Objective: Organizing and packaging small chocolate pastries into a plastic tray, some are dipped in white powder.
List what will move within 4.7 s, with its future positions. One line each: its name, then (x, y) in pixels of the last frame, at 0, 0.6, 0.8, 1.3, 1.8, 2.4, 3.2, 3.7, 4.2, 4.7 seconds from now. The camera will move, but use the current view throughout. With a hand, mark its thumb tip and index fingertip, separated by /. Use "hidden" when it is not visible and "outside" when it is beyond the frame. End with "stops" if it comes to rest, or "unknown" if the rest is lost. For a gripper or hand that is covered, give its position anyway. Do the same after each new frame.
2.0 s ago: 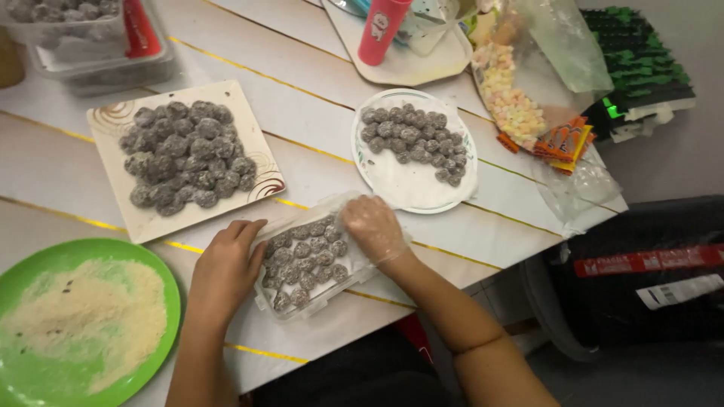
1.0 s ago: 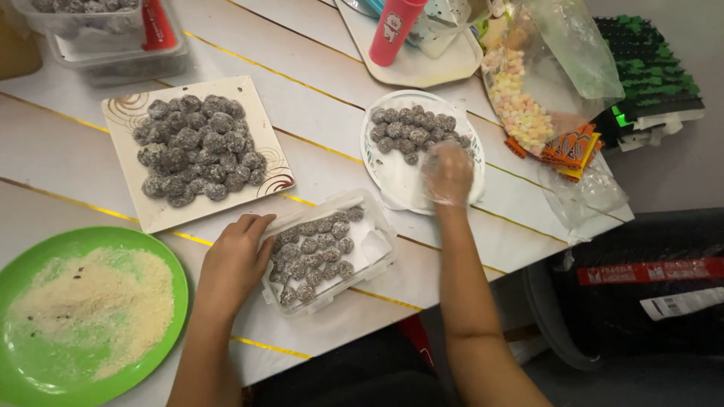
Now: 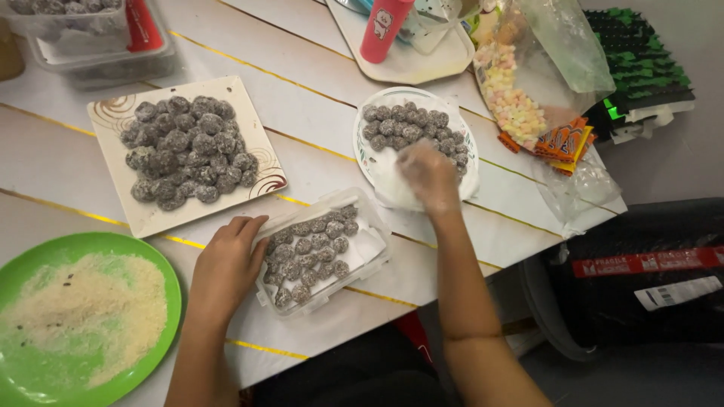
powdered chocolate ball: hidden hidden (409, 179) (353, 235) stops
powdered chocolate ball: hidden hidden hidden hidden hidden hidden (442, 173) (421, 186) (399, 199) (375, 212)
right hand: (396, 166)/(401, 165) (399, 162)/(406, 150) (388, 188)/(396, 180) (356, 240)/(348, 232) (428, 159)/(426, 164) (429, 166)/(433, 161) (357, 261)/(353, 250) (426, 176)/(428, 167) (445, 178)/(446, 182) (363, 222)/(375, 219)

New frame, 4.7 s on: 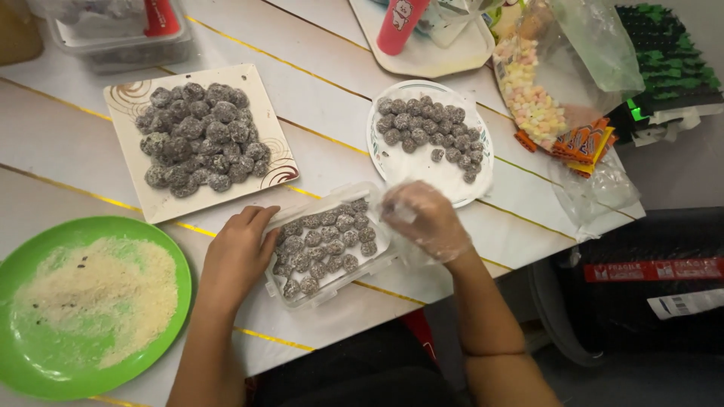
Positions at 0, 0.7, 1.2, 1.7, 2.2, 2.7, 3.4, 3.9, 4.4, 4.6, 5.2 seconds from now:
powdered chocolate ball: (388, 208) (367, 223) (363, 226) hidden hidden hidden hidden hidden hidden hidden hidden
powdered chocolate ball: (469, 176) (469, 176) (469, 176) (469, 176) (469, 176) (437, 198) (387, 232) (385, 236) stops
left hand: (275, 232)/(276, 212) (271, 234)/(273, 213) (271, 234)/(274, 211) (274, 233)/(275, 213) (274, 232)/(275, 212) (276, 234)/(277, 212) (278, 231)/(278, 212) (277, 234)/(279, 213) (278, 234)/(277, 213) (279, 233)/(279, 212) (250, 205)/(237, 170)
right hand: (375, 218)/(388, 215) (371, 228)/(374, 228) (371, 226)/(374, 229) (366, 214)/(366, 216) (374, 223)/(372, 220) (473, 174)/(478, 177) (376, 246)/(380, 231) (381, 233)/(383, 241) (440, 173)/(443, 176) (464, 174)/(469, 169) (467, 169)/(470, 166)

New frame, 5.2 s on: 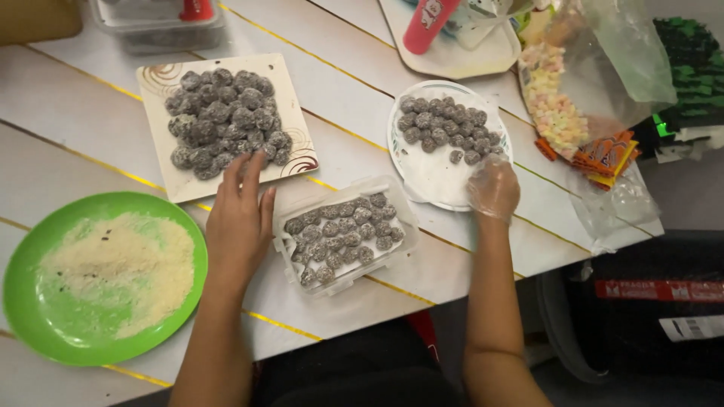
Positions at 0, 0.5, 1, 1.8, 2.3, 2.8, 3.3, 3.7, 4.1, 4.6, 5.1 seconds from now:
powdered chocolate ball: (489, 165) (307, 220) hidden hidden hidden hidden hidden hidden hidden hidden hidden
powdered chocolate ball: hidden hidden hidden (446, 178) (296, 237) hidden hidden hidden hidden hidden hidden
powdered chocolate ball: hidden hidden hidden hidden (481, 175) (493, 168) (503, 171) (346, 239) hidden hidden hidden
powdered chocolate ball: hidden hidden hidden hidden hidden hidden hidden (451, 158) (451, 158) (456, 159) (382, 201)
left hand: (269, 187)/(260, 151) (263, 172)/(251, 140) (273, 182)/(268, 151) (267, 189)/(271, 166) (262, 188)/(266, 167) (266, 189)/(273, 169) (267, 191)/(271, 173) (270, 190)/(274, 173) (264, 195)/(269, 174) (266, 193)/(273, 175) (269, 190)/(273, 175)
right hand: (483, 171)/(485, 169) (301, 238)/(306, 220) (462, 159)/(462, 148) (431, 181)/(444, 167) (300, 253)/(295, 248) (489, 167)/(497, 162) (492, 169)/(500, 164) (354, 250)/(348, 230) (328, 262)/(324, 252) (455, 168)/(459, 151) (379, 213)/(382, 193)

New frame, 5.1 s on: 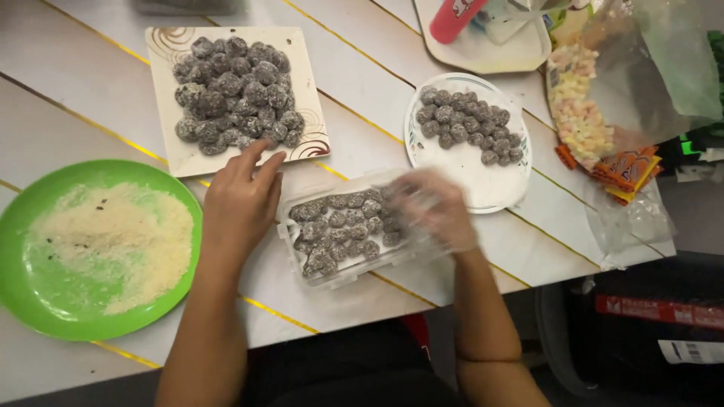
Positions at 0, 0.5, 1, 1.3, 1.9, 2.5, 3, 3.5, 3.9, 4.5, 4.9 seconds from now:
powdered chocolate ball: (395, 194) (342, 213) hidden hidden hidden hidden hidden hidden hidden hidden hidden
powdered chocolate ball: (489, 157) (489, 157) (489, 157) (490, 162) (375, 219) hidden hidden hidden hidden hidden hidden
powdered chocolate ball: hidden hidden hidden hidden hidden hidden (501, 152) (407, 207) (337, 248) hidden hidden
right hand: (390, 208)/(394, 186) (334, 219)/(344, 209) (490, 169)/(497, 164) (483, 173)/(494, 163) (367, 233)/(371, 211) (415, 191)/(419, 187) (500, 156)/(508, 152) (399, 218)/(406, 194) (329, 258)/(329, 241) (363, 255)/(363, 241) (495, 147)/(507, 122)

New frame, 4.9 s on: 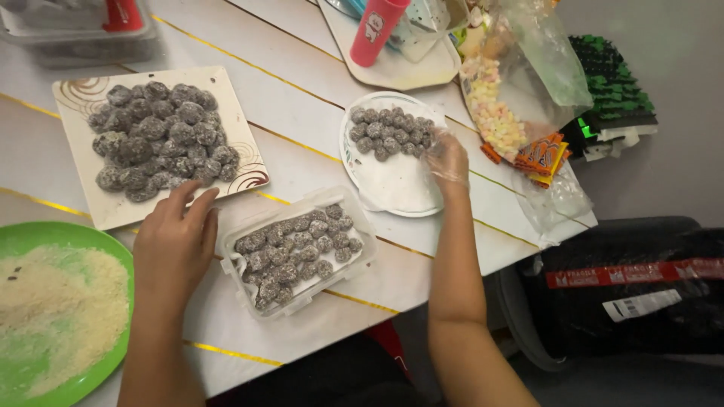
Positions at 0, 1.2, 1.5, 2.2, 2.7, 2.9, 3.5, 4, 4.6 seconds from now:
powdered chocolate ball: (434, 147) (329, 246) (298, 281) hidden hidden hidden hidden hidden hidden
powdered chocolate ball: hidden hidden hidden (426, 145) (424, 148) (427, 144) (300, 227) hidden hidden
right hand: (424, 152)/(430, 128) (326, 264)/(321, 247) (301, 285)/(288, 279) (419, 156)/(420, 142) (413, 157)/(424, 146) (405, 158)/(415, 146) (301, 238)/(299, 229) (441, 172)/(440, 153) (433, 172)/(439, 165)

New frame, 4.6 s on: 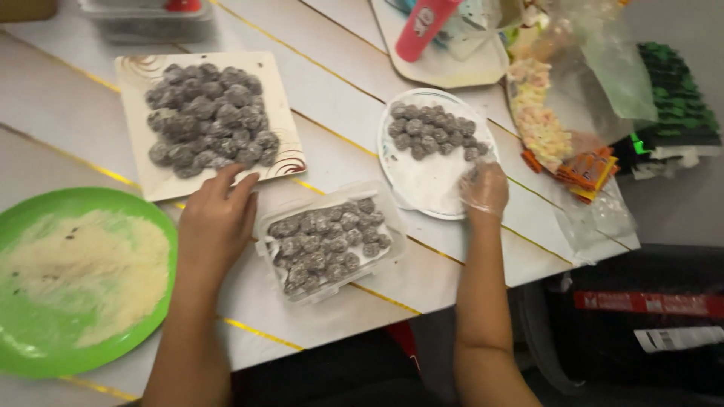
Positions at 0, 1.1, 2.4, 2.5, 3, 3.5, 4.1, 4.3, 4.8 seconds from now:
powdered chocolate ball: (479, 168) (479, 168) (339, 258) (341, 256) (339, 255) hidden hidden hidden hidden
powdered chocolate ball: hidden hidden hidden hidden hidden hidden (435, 139) (362, 213) (340, 219)
right hand: (467, 176)/(475, 170) (367, 236)/(355, 213) (328, 277)/(334, 262) (331, 274)/(335, 258) (335, 267)/(329, 261) (461, 121)/(459, 107) (425, 153)/(435, 136) (356, 227)/(357, 211) (336, 224)/(338, 212)

